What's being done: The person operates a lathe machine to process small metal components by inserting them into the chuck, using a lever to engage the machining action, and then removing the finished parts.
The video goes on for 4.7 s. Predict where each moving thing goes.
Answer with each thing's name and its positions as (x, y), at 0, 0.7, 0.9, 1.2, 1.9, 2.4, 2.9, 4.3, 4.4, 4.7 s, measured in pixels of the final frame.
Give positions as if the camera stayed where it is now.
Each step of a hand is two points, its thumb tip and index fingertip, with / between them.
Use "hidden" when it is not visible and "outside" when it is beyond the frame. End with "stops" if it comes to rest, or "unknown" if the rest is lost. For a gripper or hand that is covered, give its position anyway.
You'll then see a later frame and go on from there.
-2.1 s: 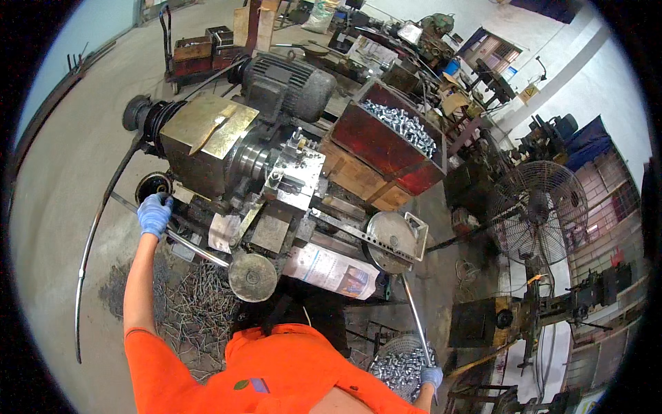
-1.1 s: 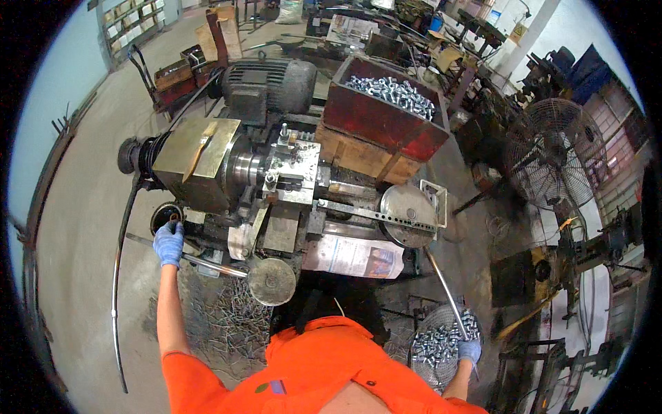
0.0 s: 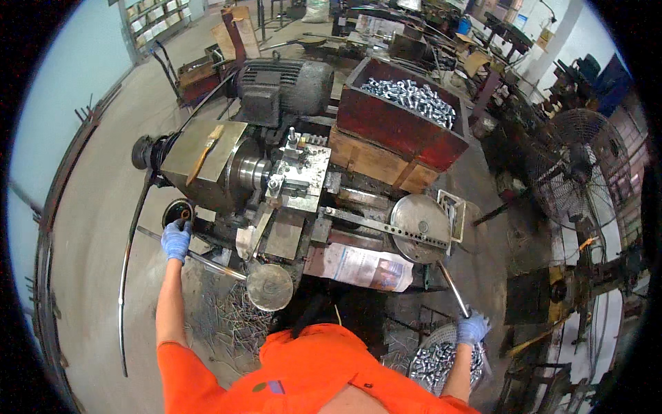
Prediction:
long curved steel lever: (130, 240) (130, 240) (130, 240) (130, 240) (115, 249) (117, 258) (139, 256) stops
steel feed lever on a disc with perforated link: (458, 298) (488, 249) stops
wooden-handled paintbrush: (205, 154) (205, 154) (205, 154) (205, 154) (205, 154) (205, 154) (205, 154) (223, 168) (246, 176) (267, 193)
small shiny metal fitting: hidden (269, 176) (269, 176) (269, 176) (269, 176) hidden hidden (403, 269) stops
left hand: (188, 224)/(182, 222) (181, 257)/(179, 256) (212, 262)/(208, 260) (223, 270)/(217, 270) (127, 252)/(125, 249) (112, 271)/(122, 285) (141, 289)/(149, 304) (220, 186)/(219, 173) (232, 191)/(231, 178) (263, 202)/(263, 196)
right hand: (463, 315)/(474, 312) (449, 284)/(466, 279) (444, 299)/(452, 301) (437, 293)/(444, 295) (302, 181)/(312, 174) (247, 186)/(271, 170) (251, 190)/(271, 179) (387, 265)/(394, 262) stops

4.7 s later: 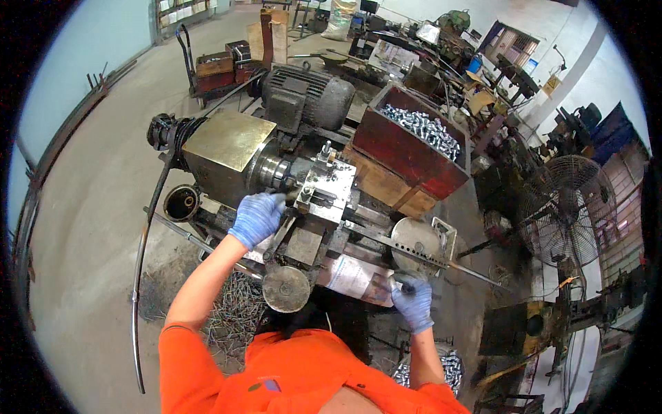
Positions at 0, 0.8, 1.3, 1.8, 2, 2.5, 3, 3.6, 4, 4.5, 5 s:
long curved steel lever: (144, 238) (144, 238) (144, 238) (144, 238) (144, 238) (144, 238) (144, 238) (144, 238) (139, 255) (132, 238) (117, 216)
wooden-handled paintbrush: (286, 197) (228, 141) (232, 147) stops
small shiny metal fitting: (400, 287) (462, 331) hidden hidden hidden hidden hidden hidden hidden hidden hidden
small shiny metal fitting: hidden hidden hidden hidden hidden (328, 261) (321, 259) (292, 184) (288, 181) hidden hidden
left hand: (282, 204)/(281, 198) (206, 156)/(202, 139) (159, 181)/(156, 176) (219, 220)/(219, 208) (257, 232)/(260, 223) (319, 256)/(338, 265) (324, 249)/(317, 255) (129, 235)/(132, 236) (126, 268)/(124, 268) (123, 282)/(120, 280) (124, 235)/(122, 231)
right hand: (390, 282)/(394, 279) (458, 326)/(459, 333) (429, 357)/(440, 360) (427, 356)/(436, 358) (440, 332)/(443, 337) (328, 288)/(327, 273) (310, 280)/(314, 263) (283, 192)/(301, 194) (280, 193)/(294, 186) (277, 194)/(299, 190) (287, 187)/(303, 188)

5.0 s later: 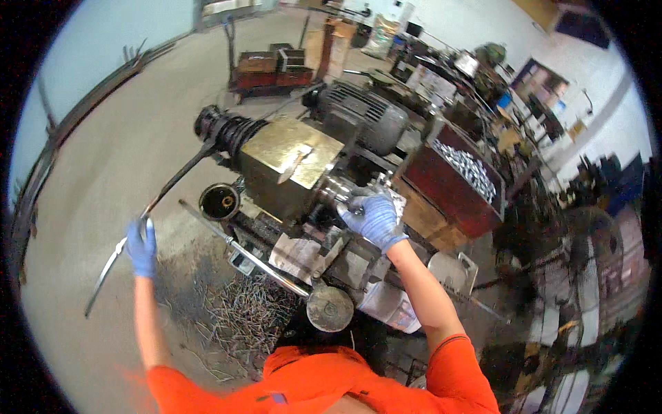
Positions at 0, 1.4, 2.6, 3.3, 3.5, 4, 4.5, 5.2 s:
steel feed lever on a disc with perforated link: (488, 309) (461, 347) (455, 354) (447, 356) stops
steel lathe tool carriage: (389, 205) (370, 212) stops
left hand: (150, 225)/(147, 221) (199, 214)/(199, 225) (205, 214)/(203, 221) (201, 214)/(202, 219) (206, 213)/(206, 218) stops
right hand: (343, 209)/(355, 212) (467, 379)/(470, 385) (458, 399)/(461, 405) (454, 404)/(456, 407) (453, 404)/(455, 409) (449, 407)/(454, 409) (448, 409)/(451, 411) (445, 410)/(450, 413)

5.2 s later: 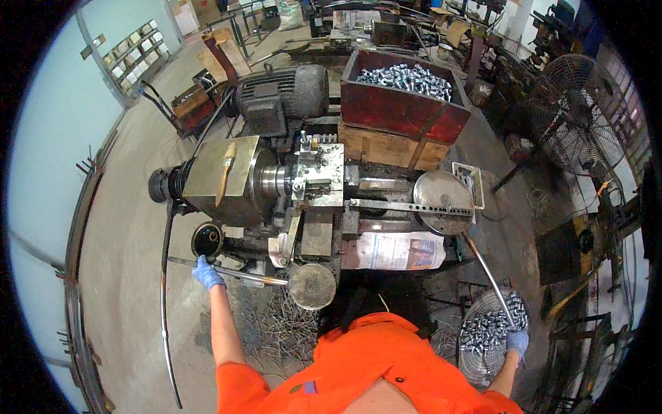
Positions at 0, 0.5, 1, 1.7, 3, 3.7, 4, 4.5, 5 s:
long curved steel lever: (164, 275) (164, 275) (164, 275) (164, 275) (164, 275) (163, 279) (182, 271) (172, 275) (173, 286)
steel feed lever on a disc with perforated link: (491, 280) (490, 278) (509, 245) (509, 203) stops
small shiny metal fitting: hidden hidden (289, 182) (289, 182) (289, 182) (303, 163) (309, 154) (321, 137) (403, 210)
left hand: (202, 254)/(204, 255) (202, 254)/(206, 256) (203, 257)/(207, 259) (244, 277)/(241, 276) (226, 283)/(225, 282) (156, 297)/(157, 302) (194, 308)/(191, 319) (189, 277)/(171, 270) (228, 199)/(214, 185)
right hand: (512, 333)/(518, 334) (508, 328)/(516, 329) (509, 247)/(518, 242) (471, 242)/(476, 241) (322, 208)/(326, 208) (278, 196)/(295, 184) (275, 195)/(295, 183) (314, 140)/(332, 138) (395, 212)/(400, 199)

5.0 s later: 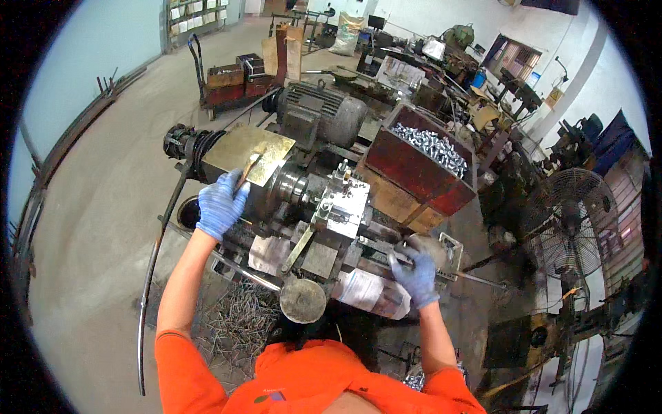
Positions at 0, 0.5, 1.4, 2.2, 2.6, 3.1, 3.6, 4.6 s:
long curved steel lever: (158, 243) (158, 243) (158, 243) (158, 243) (158, 243) (158, 243) (158, 243) (152, 261)
wooden-handled paintbrush: (248, 169) (303, 202) (255, 154) (246, 161) stops
small shiny metal fitting: (400, 258) (417, 298) (464, 339) hidden hidden hidden hidden hidden
small shiny metal fitting: hidden hidden hidden hidden hidden (348, 266) (322, 250) hidden
left hand: (247, 187)/(240, 167) (300, 212)/(299, 203) (239, 170)/(237, 160) (183, 177)/(180, 167) (184, 203)/(180, 193) (353, 273)/(342, 264) (316, 251)/(314, 254) (137, 277)/(131, 274)
right hand: (393, 257)/(400, 247) (409, 296)/(413, 293) (460, 331)/(461, 337) (418, 364)/(422, 373) (434, 359)/(438, 363) (341, 296)/(345, 282) (314, 274)/(316, 262) (297, 207)/(311, 197)

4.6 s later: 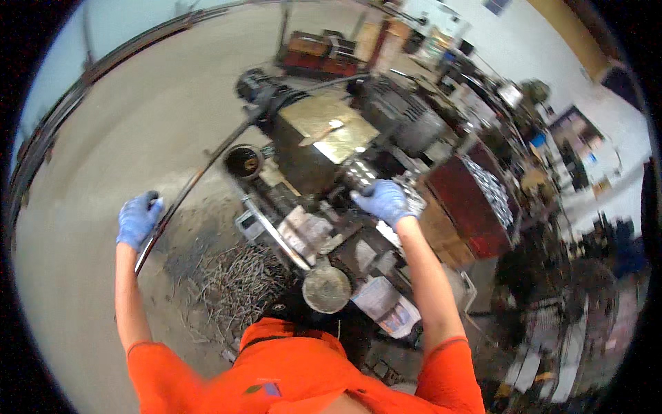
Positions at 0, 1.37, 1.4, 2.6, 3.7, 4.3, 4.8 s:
long curved steel lever: (184, 191) (192, 168) stops
steel feed lever on a disc with perforated link: (484, 332) (484, 332) (480, 327) (432, 376) stops
chrome lever on a round disc: (261, 219) (248, 216) (245, 216) (254, 217) stops
steel lathe tool carriage: (408, 203) (395, 212) (393, 210) (373, 206) stops
left hand: (159, 202)/(154, 196) (243, 222)/(239, 218) (241, 218)/(237, 215) (256, 175)/(251, 173) stops
right hand: (353, 196)/(369, 192) (456, 290)/(461, 290) (459, 298)/(464, 298) outside outside stops

